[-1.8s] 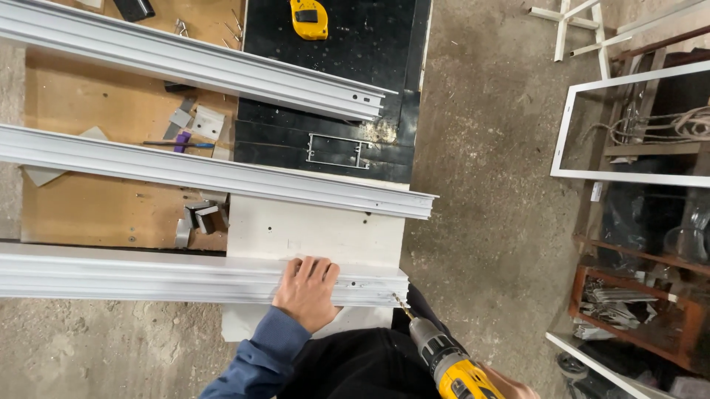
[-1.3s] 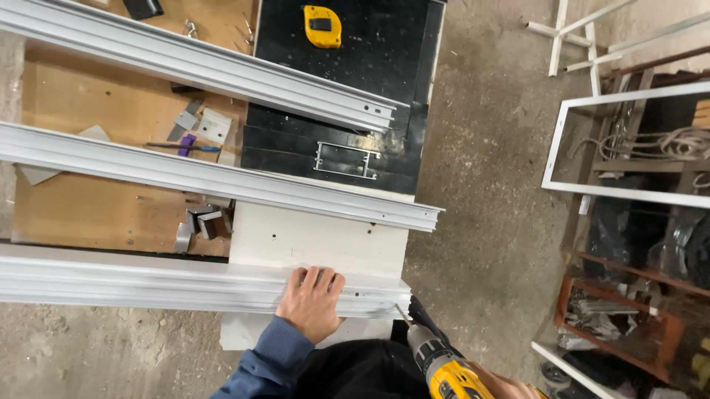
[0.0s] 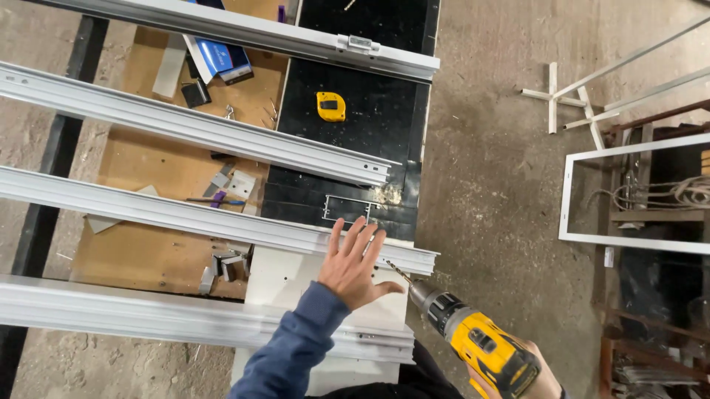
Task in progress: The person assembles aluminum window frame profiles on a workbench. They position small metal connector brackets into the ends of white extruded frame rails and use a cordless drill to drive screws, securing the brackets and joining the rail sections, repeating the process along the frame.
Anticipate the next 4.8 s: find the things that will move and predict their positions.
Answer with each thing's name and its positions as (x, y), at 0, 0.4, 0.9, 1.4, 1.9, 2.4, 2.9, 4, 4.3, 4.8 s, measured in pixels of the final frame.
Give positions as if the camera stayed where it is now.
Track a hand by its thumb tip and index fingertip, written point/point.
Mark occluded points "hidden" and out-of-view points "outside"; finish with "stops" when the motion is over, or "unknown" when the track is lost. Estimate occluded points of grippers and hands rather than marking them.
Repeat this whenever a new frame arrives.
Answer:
yellow and black cordless drill: hidden (477, 336) (471, 318) (467, 300) (465, 294) (469, 279) (469, 279) (461, 255) (474, 256) (469, 255)
white aluminum frame rail: (216, 223) (225, 215) (225, 212) (211, 212) (194, 208) (195, 208) (183, 207) (194, 211) stops
left hand: (402, 290)/(378, 234) (399, 272)/(382, 239) (377, 263)/(361, 234) (377, 262)/(361, 234) (377, 262)/(360, 232) (379, 260)/(361, 227) stops

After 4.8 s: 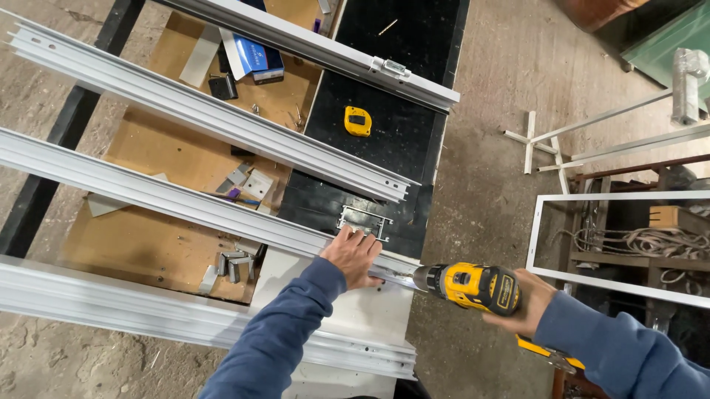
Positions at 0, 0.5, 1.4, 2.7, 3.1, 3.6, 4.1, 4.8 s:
yellow and black cordless drill: (474, 287) (466, 296) (469, 286) (471, 284) (451, 287) (449, 286) (502, 300) (505, 319)
white aluminum frame rail: (220, 214) (216, 209) (215, 209) (215, 213) (212, 203) (206, 208) (212, 212) (260, 224)
left hand: (381, 282)/(367, 248) (381, 280)/(369, 245) (381, 281)/(367, 245) (382, 281)/(367, 245) (379, 278)/(368, 243) (379, 279)/(366, 243) (374, 278)/(363, 244) (443, 291)/(427, 275)
right hand: (488, 320)/(487, 280) (488, 320)/(469, 279) (468, 319)/(466, 293) (477, 320)/(478, 293) (464, 315)/(462, 283) (465, 312)/(463, 278) (509, 340)/(510, 297) (511, 344)/(502, 320)

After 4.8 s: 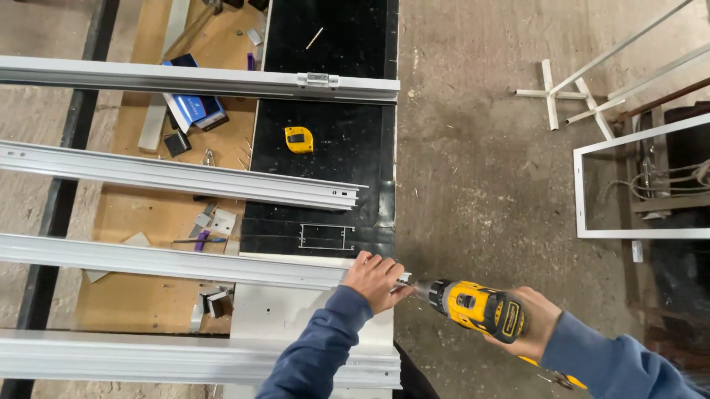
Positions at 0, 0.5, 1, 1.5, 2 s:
yellow and black cordless drill: (479, 308) (470, 312) (457, 320) (488, 304) (462, 313)
left hand: (413, 289)/(394, 274) (364, 297)/(357, 262) stops
right hand: (488, 337)/(477, 310) (491, 337)/(471, 286) (488, 341)/(457, 284) (503, 334)/(489, 307) (487, 334)/(463, 280)

